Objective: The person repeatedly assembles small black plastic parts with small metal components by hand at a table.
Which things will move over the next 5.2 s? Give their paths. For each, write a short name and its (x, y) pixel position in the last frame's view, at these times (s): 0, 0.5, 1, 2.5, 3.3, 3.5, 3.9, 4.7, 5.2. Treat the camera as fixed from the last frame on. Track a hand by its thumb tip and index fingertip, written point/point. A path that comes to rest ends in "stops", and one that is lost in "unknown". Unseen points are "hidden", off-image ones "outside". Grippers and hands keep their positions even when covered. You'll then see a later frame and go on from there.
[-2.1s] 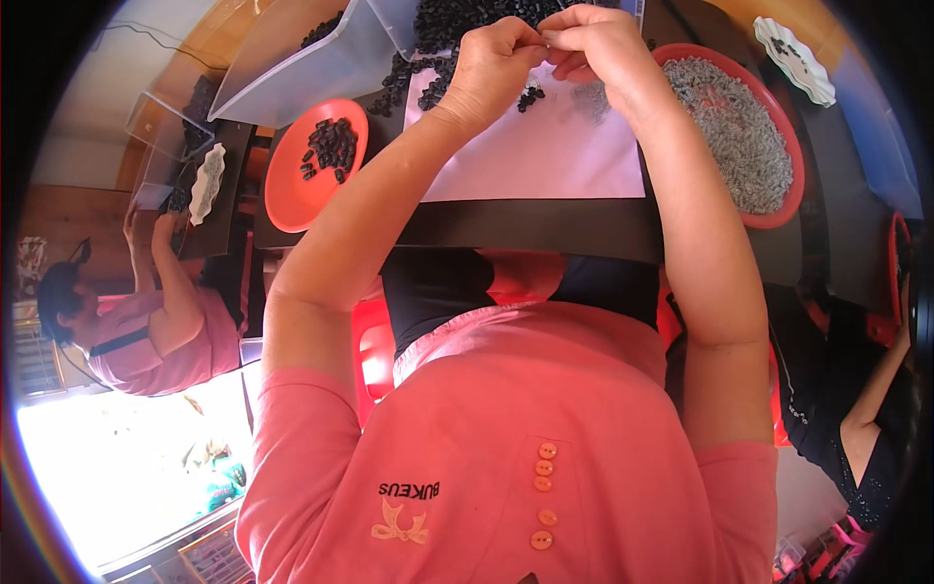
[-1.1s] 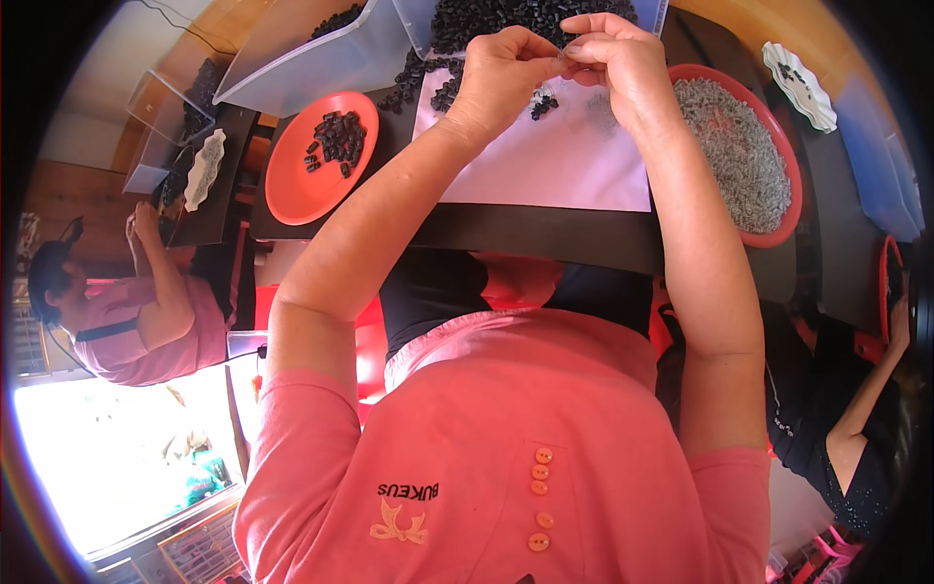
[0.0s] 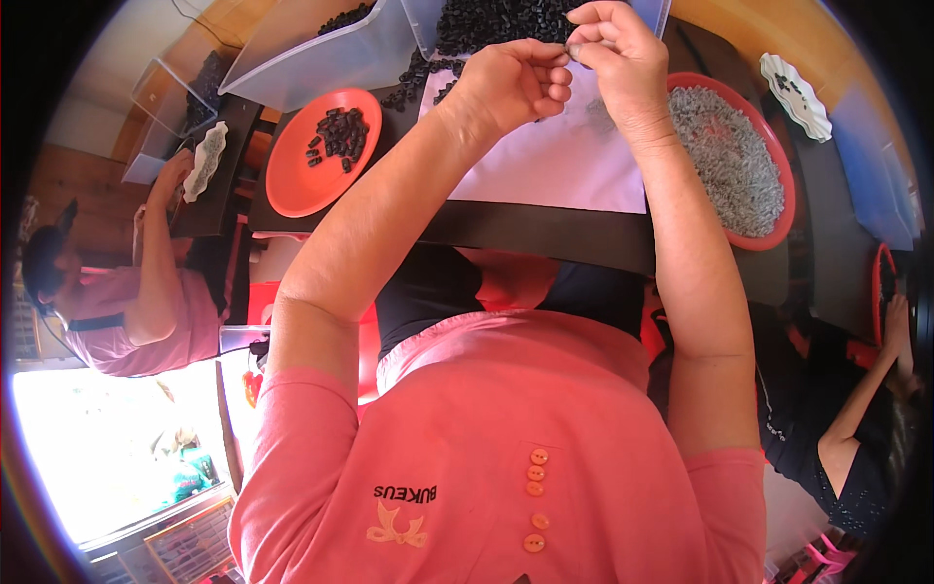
left hand: (554, 48)/(559, 63) (566, 62)/(555, 57) (558, 51)/(557, 58) (534, 15)/(530, 23) (548, 73)/(544, 61) (548, 73)/(544, 62) (560, 74)/(556, 62) (570, 63)/(564, 60) (559, 65)/(556, 61)
right hand: (580, 42)/(576, 25) (576, 46)/(570, 25) (585, 43)/(580, 19) (596, 16)/(591, 13) (586, 33)/(585, 32) (588, 31)/(586, 32) (594, 30)/(591, 29) (566, 47)/(565, 47) (569, 53)/(566, 50)

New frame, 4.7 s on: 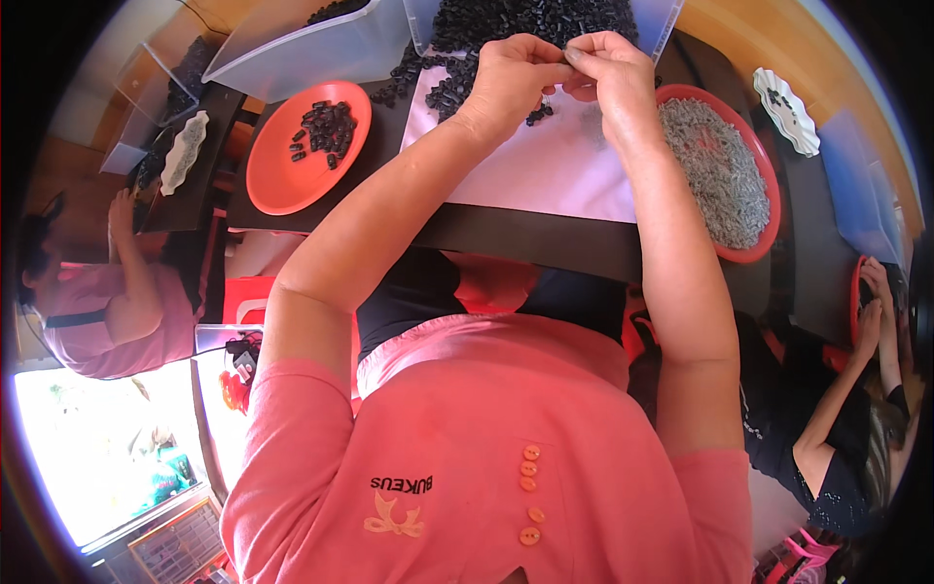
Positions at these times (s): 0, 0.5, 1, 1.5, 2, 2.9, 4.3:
small black plastic part: (565, 57) (559, 60) (553, 52) (537, 39) (509, 22) hidden (554, 52)
left hand: (570, 69)/(564, 65) (560, 70)/(556, 65) (543, 51)/(550, 52) (524, 34)/(532, 43) (498, 22)/(507, 28) (504, 29)/(508, 31) (547, 63)/(543, 52)
right hand: (568, 52)/(566, 52) (572, 59)/(568, 55) (559, 62)/(550, 45) (560, 69)/(547, 59) (557, 69)/(559, 65) (493, 80)/(483, 75) (572, 48)/(571, 37)

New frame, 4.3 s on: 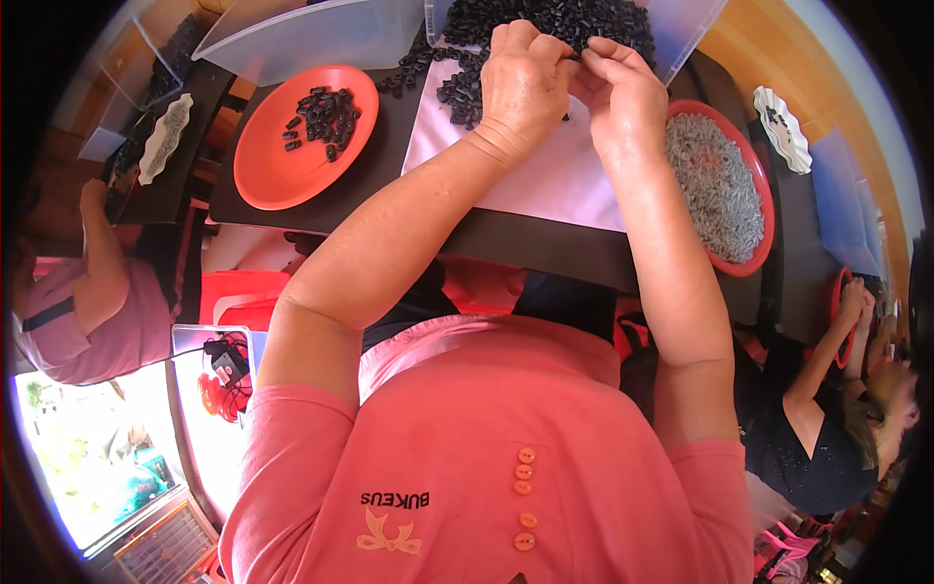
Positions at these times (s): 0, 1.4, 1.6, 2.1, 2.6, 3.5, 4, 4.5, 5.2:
small black plastic part: (575, 57) (584, 59) (581, 59) (580, 60) (581, 63) (577, 67) (569, 67) (563, 68) (449, 66)
left hand: (567, 67)/(564, 56) (576, 62)/(575, 66) (576, 66)/(571, 68) (570, 67)/(567, 70) (572, 66)/(570, 73) (571, 73)/(567, 77) (559, 72)/(556, 77) (555, 69)/(559, 74) (536, 78)/(539, 86)
right hand: (594, 54)/(594, 44) (601, 52)/(596, 39) (595, 53)/(589, 37) (592, 61)/(580, 38) (597, 63)/(582, 39) (588, 61)/(579, 47) (584, 69)/(577, 56) (563, 72)/(558, 60) (536, 73)/(532, 67)

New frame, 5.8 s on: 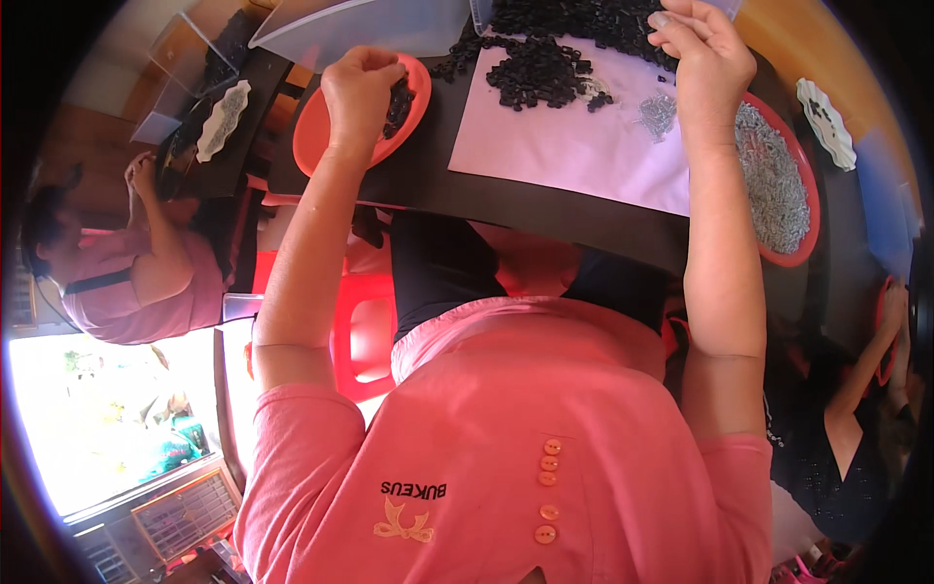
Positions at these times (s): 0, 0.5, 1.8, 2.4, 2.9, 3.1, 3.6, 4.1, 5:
small black plastic part: hidden hidden hidden (625, 51) (611, 57) (602, 51) stops
left hand: (402, 60)/(400, 59) (576, 64)/(576, 55) (604, 74)/(600, 61) (620, 51)/(617, 48) (613, 65)/(606, 60) (602, 57)/(599, 54) (599, 59)/(595, 56) (595, 57)/(595, 58) (602, 59)/(598, 56)
right hand: (681, 22)/(686, 11) (647, 27)/(648, 21) (648, 37)/(649, 31) (637, 39)/(632, 30) (622, 37)/(613, 30) (608, 42)/(600, 36) (602, 48)/(592, 41) (608, 40)/(601, 26) (612, 44)/(607, 30)

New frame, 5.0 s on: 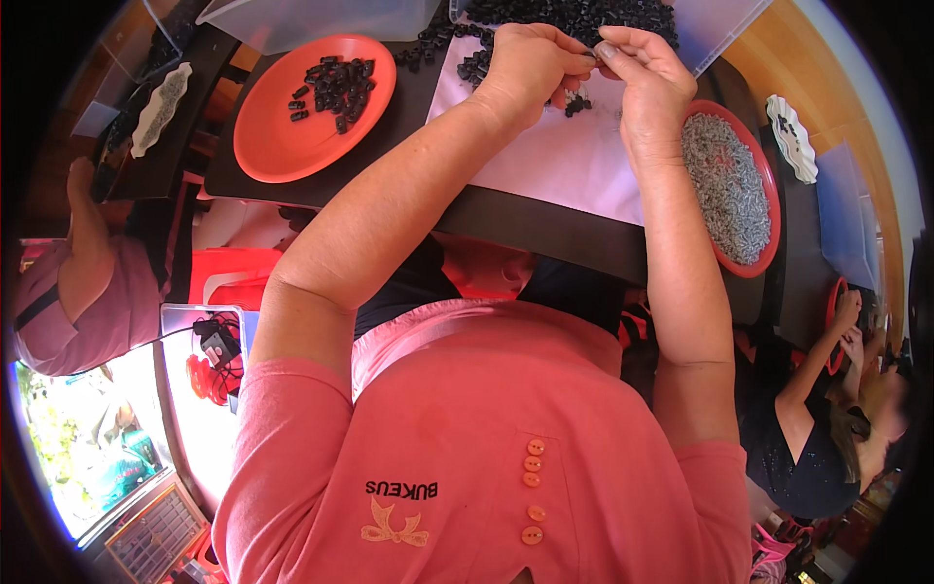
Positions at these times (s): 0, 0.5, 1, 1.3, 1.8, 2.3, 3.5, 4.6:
small black plastic part: (591, 54) (585, 52) (584, 41) (576, 34) (565, 21) (535, 2) (603, 45) (612, 62)
left hand: (590, 61)/(585, 57) (574, 55)/(579, 56) (572, 39)/(580, 47) (563, 29)/(570, 44) (552, 14)/(559, 23) (522, 1)/(539, 8) (596, 40)/(596, 54) (608, 57)/(602, 66)
right hand: (603, 47)/(601, 32) (596, 48)/(596, 27) (590, 51)/(585, 40) (592, 82)/(583, 67) (562, 85)/(563, 71) (522, 60)/(520, 50) (621, 46)/(605, 28) (633, 54)/(613, 39)

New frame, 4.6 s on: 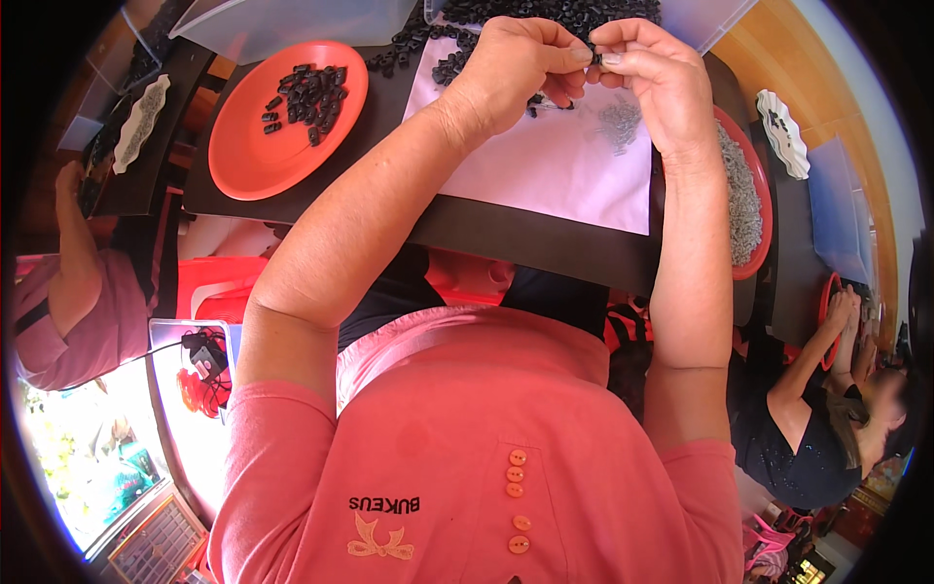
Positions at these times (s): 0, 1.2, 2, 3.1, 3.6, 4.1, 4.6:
small black plastic part: (595, 60) (585, 55) (591, 60) (588, 60) (582, 59) stops
right hand: (618, 51)/(597, 35) (601, 56)/(587, 35) (607, 59)/(590, 36) (603, 51)/(598, 45) (592, 49)/(583, 40) (584, 47)/(574, 25) (591, 46)/(579, 29)

